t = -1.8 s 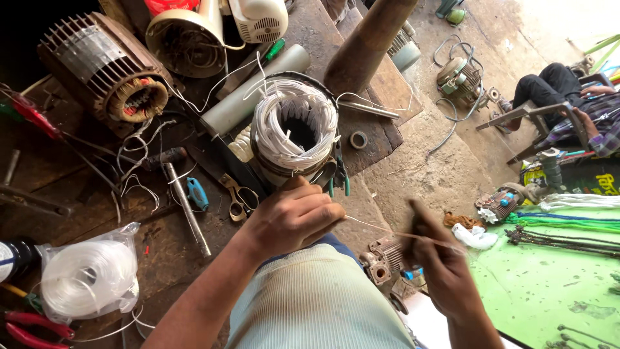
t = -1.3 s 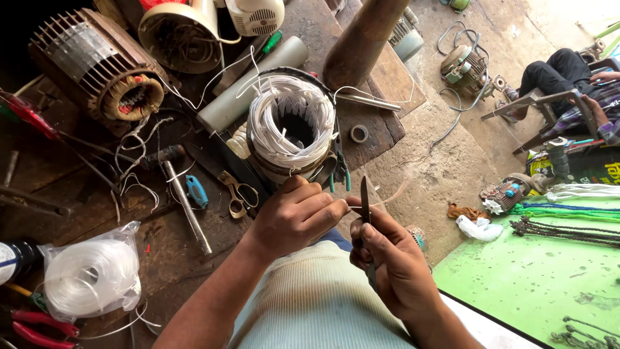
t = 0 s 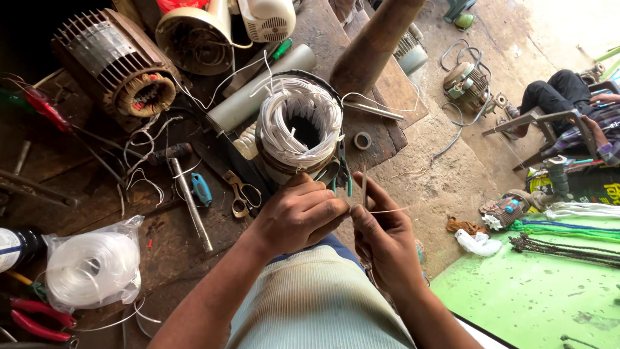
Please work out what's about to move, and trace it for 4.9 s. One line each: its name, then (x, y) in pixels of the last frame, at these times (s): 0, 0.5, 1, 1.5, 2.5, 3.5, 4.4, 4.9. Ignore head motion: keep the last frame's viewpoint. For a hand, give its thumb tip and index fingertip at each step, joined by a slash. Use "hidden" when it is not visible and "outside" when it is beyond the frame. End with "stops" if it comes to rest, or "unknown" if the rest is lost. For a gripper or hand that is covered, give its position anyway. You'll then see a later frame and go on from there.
small metal knife: (365, 208) (473, 237) (376, 229) (460, 264) (442, 255) hidden (371, 209) (441, 244)
thin white lead wire: (358, 210) (373, 220) (369, 219) (379, 229) (372, 232) (365, 218) (375, 214) (372, 222)
right hand: (359, 215)/(358, 179) (454, 240)/(453, 201) (363, 240)/(356, 210) (437, 266)/(433, 239) (423, 263)/(427, 227) (376, 250)/(368, 219) (361, 219)/(365, 182) (430, 245)/(429, 208)

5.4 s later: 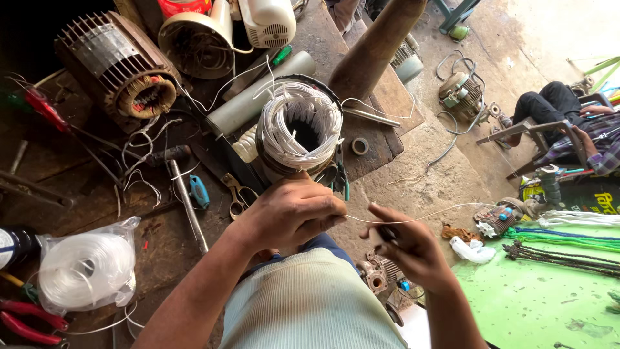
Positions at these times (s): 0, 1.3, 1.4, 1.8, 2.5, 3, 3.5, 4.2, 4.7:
small metal knife: (386, 234) (358, 184) (356, 185) (449, 187) (369, 191) (414, 195) (376, 203) (418, 190) (387, 182)
thin white lead wire: (373, 222) (375, 195) (375, 194) (389, 196) (355, 184) (381, 191) (373, 184) (377, 183) (378, 181)
left hand: (339, 223)/(343, 214) (344, 207)/(342, 199) (344, 208)/(341, 199) (346, 200)/(342, 195) (345, 195)/(341, 184) (345, 198)/(342, 189) (344, 198)/(341, 190) (343, 193)/(340, 184) (359, 197)/(351, 190)
right hand: (378, 250)/(372, 210) (362, 205)/(349, 169) (359, 203)/(346, 169) (447, 198)/(430, 165) (367, 206)/(344, 169) (396, 205)/(386, 188) (382, 204)/(360, 179) (410, 182)/(389, 151) (395, 187)/(376, 157)

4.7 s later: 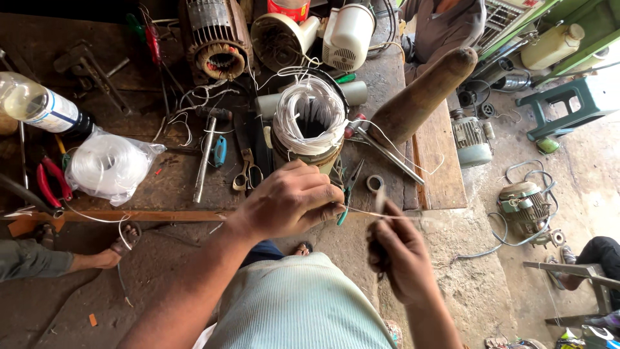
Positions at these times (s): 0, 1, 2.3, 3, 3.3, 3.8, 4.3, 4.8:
small metal knife: (380, 221) (348, 225) (364, 239) (417, 259) (400, 245) (346, 229) (414, 265) (341, 223)
thin white lead wire: (368, 212) (354, 226) (354, 220) (362, 222) (362, 224) (345, 219) (359, 236) (352, 230)
left hand: (340, 213)/(336, 203) (335, 222)/(339, 213) (328, 206)/(325, 198) (331, 209)/(332, 199) (329, 212)/(328, 201) (327, 214)/(326, 200) (330, 212)/(327, 201) (331, 208)/(331, 196)
right hand: (383, 227)/(382, 195) (347, 233)/(344, 199) (358, 250)/(353, 215) (402, 260)/(407, 239) (391, 247)/(381, 222) (337, 233)/(330, 212) (380, 271)/(395, 227) (331, 229)/(322, 205)

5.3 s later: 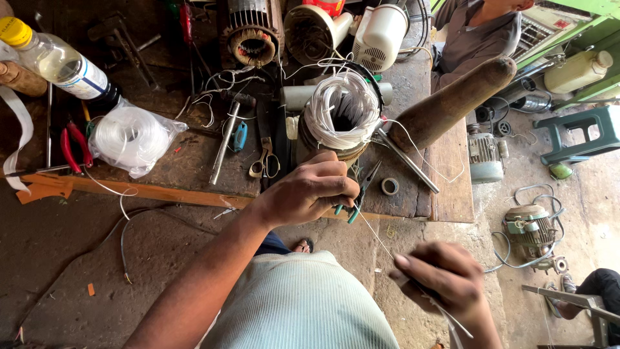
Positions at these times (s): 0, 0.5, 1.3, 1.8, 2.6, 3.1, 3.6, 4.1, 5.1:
small metal knife: (417, 283) (366, 199) (439, 270) (433, 277) (365, 243) (359, 223) (414, 271) (362, 201) (391, 238)
thin white lead wire: (376, 237) (372, 220) (380, 238) (379, 241) (367, 205) (362, 200) (379, 203) (359, 195) (372, 226)
left hand: (353, 207)/(353, 197) (350, 203)/(351, 193) (366, 223)/(370, 220) (356, 217)/(367, 212) (344, 202)/(350, 192) (349, 200)/(352, 193) (348, 197)/(353, 192) (343, 201)/(348, 194) (349, 213)/(352, 203)
right hand: (391, 273)/(401, 259) (347, 214)/(366, 180) (425, 267)/(437, 250) (414, 273)/(427, 267) (363, 251)/(363, 214) (370, 229)/(367, 199) (425, 262)/(422, 227) (367, 202)/(367, 173) (371, 246)/(374, 205)

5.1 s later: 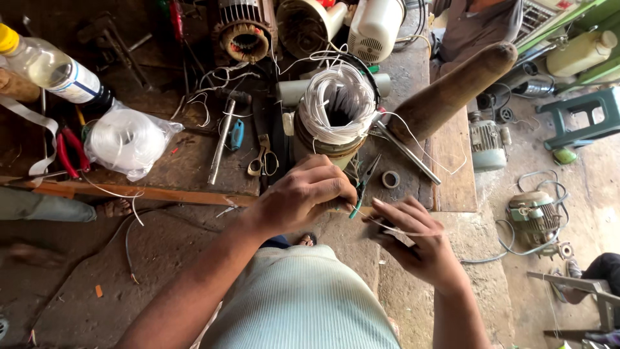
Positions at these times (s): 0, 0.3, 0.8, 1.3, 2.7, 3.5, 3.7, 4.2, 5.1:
small metal knife: (392, 233) (361, 218) (402, 261) (371, 223) (379, 197) (380, 171) (381, 164) hidden hidden
thin white lead wire: (373, 221) (371, 217) (380, 226) (381, 222) (364, 201) (348, 182) (366, 232) (337, 179) (337, 179)
left hand: (349, 209)/(352, 199) (344, 199)/(348, 190) (347, 195)/(353, 194) (348, 201)/(355, 192) (345, 191)/(355, 188) (431, 246)/(444, 238) (369, 250)/(376, 239) (208, 326)/(206, 323) (153, 325)/(150, 322)
right hand: (373, 241)/(374, 199) (358, 223)/(351, 196) (400, 257)/(399, 236) (375, 230)/(366, 200) (373, 213)/(381, 183) (362, 225)/(350, 215) (380, 150)/(364, 149) (409, 179)/(407, 171) (322, 250)/(324, 237)

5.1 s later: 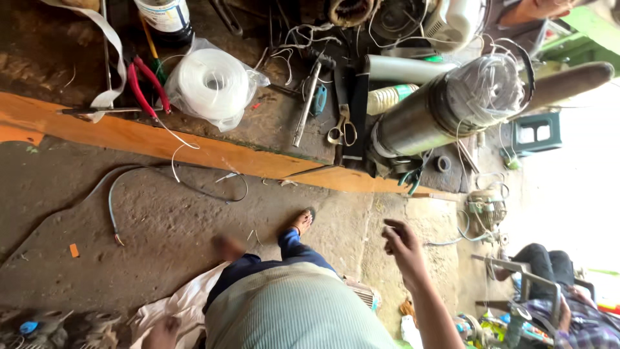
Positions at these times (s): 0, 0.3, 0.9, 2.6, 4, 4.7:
grey electrical cable: (170, 174) (170, 174) (170, 174) (145, 155) (113, 172) (203, 160)
left hand: (191, 285)/(182, 283) (178, 314)/(170, 316) outside (17, 213)/(18, 215) (189, 193)/(178, 217) (341, 201)/(336, 193)
right hand: (383, 221)/(379, 210) (353, 234)/(353, 220) (274, 213)/(268, 198) (140, 272)/(157, 262) (193, 272)/(208, 240) (342, 217)/(348, 193)

